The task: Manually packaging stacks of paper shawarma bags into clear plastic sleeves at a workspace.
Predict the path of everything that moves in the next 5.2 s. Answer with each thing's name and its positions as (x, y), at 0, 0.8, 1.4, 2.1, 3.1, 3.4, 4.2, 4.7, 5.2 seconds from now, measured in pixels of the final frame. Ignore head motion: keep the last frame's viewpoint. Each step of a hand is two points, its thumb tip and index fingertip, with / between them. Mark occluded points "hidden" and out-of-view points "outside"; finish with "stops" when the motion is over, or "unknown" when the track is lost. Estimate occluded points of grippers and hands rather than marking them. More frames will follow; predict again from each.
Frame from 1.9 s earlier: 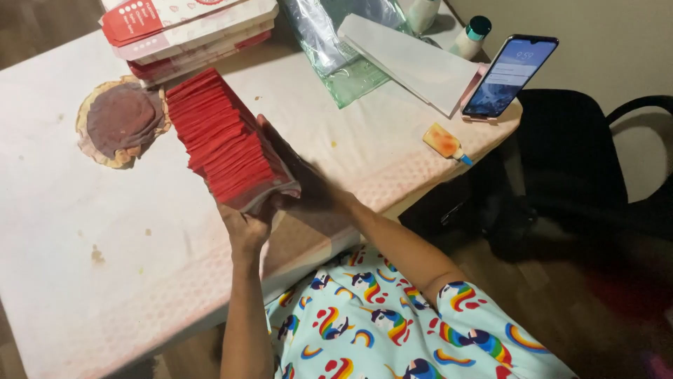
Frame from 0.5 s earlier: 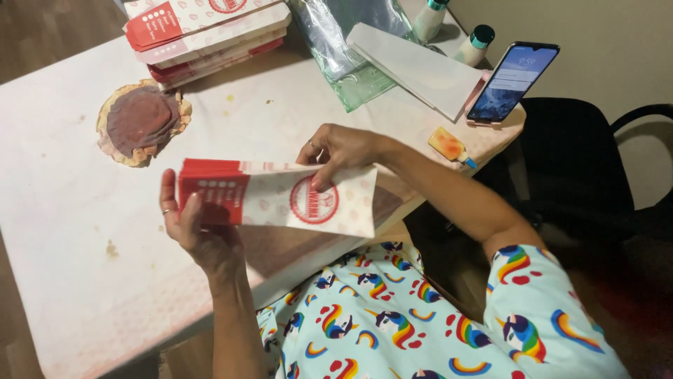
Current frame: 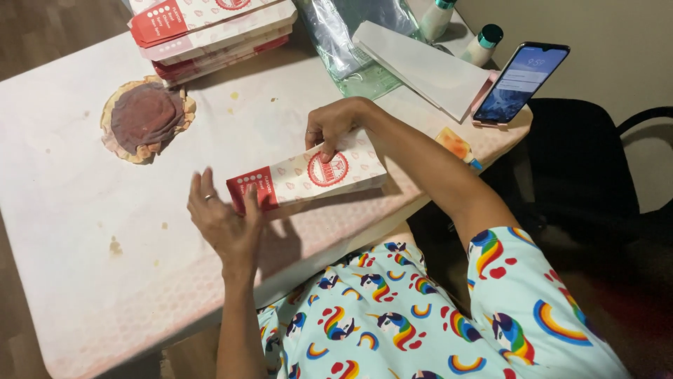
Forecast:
large pile of shawarma bags: (213, 32) (213, 32) (213, 32) (213, 32) (198, 7) (204, 5) (208, 7) (206, 17) (65, 135)
left hand: (253, 188)/(211, 169) (269, 180)/(257, 156) (280, 209)/(251, 154) (263, 219)/(258, 144) (114, 27)/(106, 49) (151, 27)/(142, 47) (136, 13)/(151, 31) (130, 22)/(138, 32) (8, 193)/(10, 193)
right hand: (326, 165)/(312, 160) (291, 190)/(284, 147) (313, 209)/(295, 137) (340, 196)/(293, 143) outside/(276, 15) (258, 5)/(265, 14) (259, 1)/(261, 3) (258, 13)/(268, 4) (125, 117)/(140, 86)

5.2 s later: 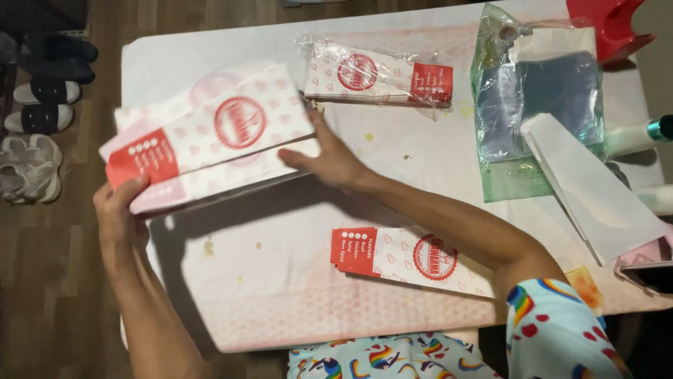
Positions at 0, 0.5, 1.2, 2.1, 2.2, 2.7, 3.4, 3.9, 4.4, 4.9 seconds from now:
large pile of shawarma bags: (213, 139) (205, 162) stops
stack of red and white shawarma bags: (376, 76) (368, 75) (404, 156) (412, 169) (410, 171) (417, 187) (512, 191) (519, 206) stops
clear plastic sleeve: (371, 69) (363, 70) (399, 151) (417, 158) (415, 159) (422, 178) (378, 149) (386, 181) stops
left hand: (146, 178)/(146, 173) (148, 203)/(126, 191) (353, 187)/(352, 142) (406, 123)/(405, 109) (407, 122)/(405, 105) (382, 160)/(395, 128) (357, 149)/(382, 81) (428, 331)/(428, 323) (407, 322)/(403, 309) (410, 316)/(383, 283)
right hand: (281, 153)/(296, 110) (395, 112)/(402, 31) (456, 208)/(452, 160) (462, 184)/(469, 155) (458, 189)/(462, 163) (472, 206)/(475, 174) (557, 235)/(571, 220) (422, 256)/(417, 223) (427, 259)/(424, 229) (435, 261)/(428, 232)

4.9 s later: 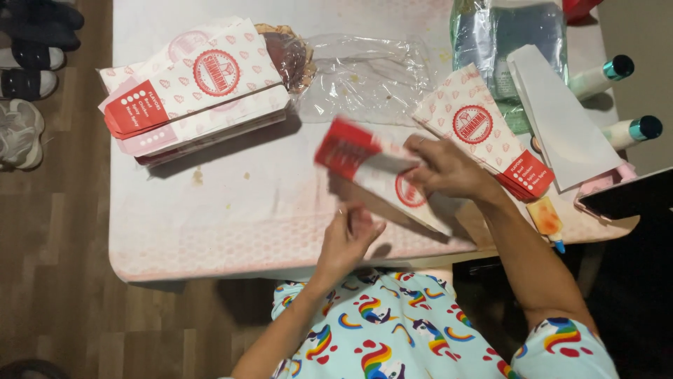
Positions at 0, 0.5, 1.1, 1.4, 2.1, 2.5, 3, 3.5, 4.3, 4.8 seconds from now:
stack of red and white shawarma bags: (387, 177) (406, 134) (411, 150) (412, 143) (402, 135) (405, 138) (415, 142) (439, 176) (445, 226) (531, 186)
left hand: (384, 228)/(362, 206) (386, 180)/(370, 141) (399, 191)/(361, 130) (407, 201)/(371, 141) (396, 187)/(364, 138) (392, 188)/(355, 145) (382, 178)/(355, 139) (406, 211)/(406, 193) (390, 204)/(384, 195) (449, 48)/(427, 8)
right hand: (408, 178)/(403, 155) (398, 180)/(414, 149) (393, 205)/(414, 166) (393, 199)/(414, 160) (448, 217)/(465, 187) (395, 183)/(413, 153) (398, 182)/(419, 157) (434, 200)/(455, 171) (451, 235)/(448, 215) (549, 201)/(557, 173)

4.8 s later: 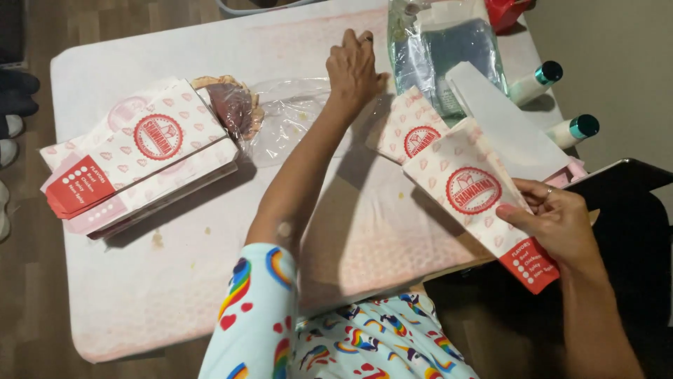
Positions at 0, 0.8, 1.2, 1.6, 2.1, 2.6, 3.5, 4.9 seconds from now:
stack of red and white shawarma bags: (482, 200) (424, 183) (432, 201) (440, 218) (457, 223) (499, 248) (490, 252) (379, 205)
clear plastic sleeve: (310, 118) (310, 187) (326, 243) (331, 253) (372, 287) (374, 251) (374, 235) (287, 175)
left hand: (388, 73)/(359, 39) (282, 148)/(287, 155) (329, 224)/(342, 183) (343, 248)/(358, 179) (361, 247)/(401, 179) (406, 270)/(436, 177) (381, 232)/(432, 180) (313, 192)/(315, 157)
right hand: (500, 214)/(505, 184) (439, 198)/(443, 163) (467, 221)/(473, 203) (487, 236)/(470, 228) (485, 246)/(498, 214) (522, 282)/(541, 248) (507, 264)/(521, 243) (394, 211)/(398, 189)

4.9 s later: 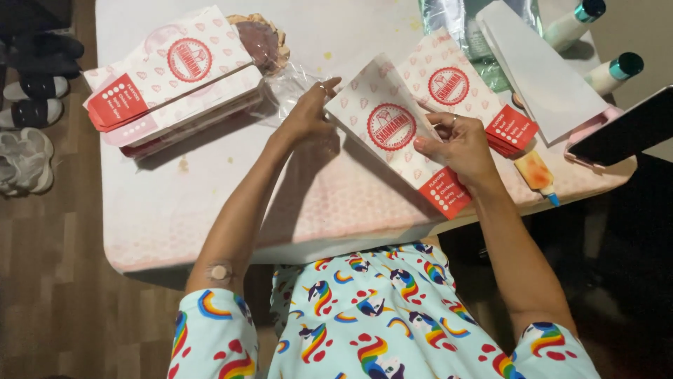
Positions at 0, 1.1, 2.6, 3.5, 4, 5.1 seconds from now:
stack of red and white shawarma bags: (400, 137) (422, 178) (418, 145) (392, 180) (368, 162) (376, 156)
clear plastic sleeve: (310, 103) (327, 135) (365, 100) (363, 149) (356, 146) (370, 150)
left hand: (335, 131)/(339, 96) (349, 108)/(352, 98) (359, 126)/(309, 121) (394, 122)/(403, 84) (451, 165)/(451, 140) (436, 230)/(457, 219)
right hand: (415, 143)/(420, 122) (434, 181)/(440, 157) (427, 150)/(435, 132) (396, 167)/(396, 143) (389, 165)/(383, 141) (386, 153)/(389, 135)

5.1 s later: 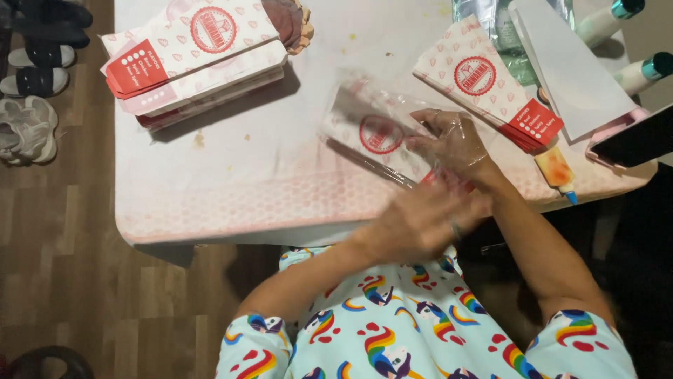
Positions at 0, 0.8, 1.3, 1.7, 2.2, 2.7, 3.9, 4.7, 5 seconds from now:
stack of red and white shawarma bags: (397, 145) (378, 165) (381, 174) (366, 170) stops
stack of red and white shawarma bags: (488, 86) (488, 86) (488, 86) (488, 86) (489, 87) (484, 81) (520, 80) (544, 69) (547, 145)
clear plastic sleeve: (400, 137) (387, 171) (381, 166) (368, 163) (371, 157) (362, 158) stops
left hand: (465, 221)/(487, 211) (370, 165)/(386, 139) (368, 169)/(373, 152) (373, 154)/(374, 143) (431, 119)/(439, 101) (445, 99)/(438, 107) (464, 71)/(475, 69) (536, 128)/(498, 113) (426, 138)/(456, 99)
right hand: (408, 143)/(412, 126) (405, 188)/(399, 162) (435, 218)/(465, 115) (397, 173)/(420, 148) (497, 101)/(514, 86) (486, 103)/(506, 93) (525, 71)/(506, 69) (555, 132)/(598, 108) (579, 187)/(601, 169)

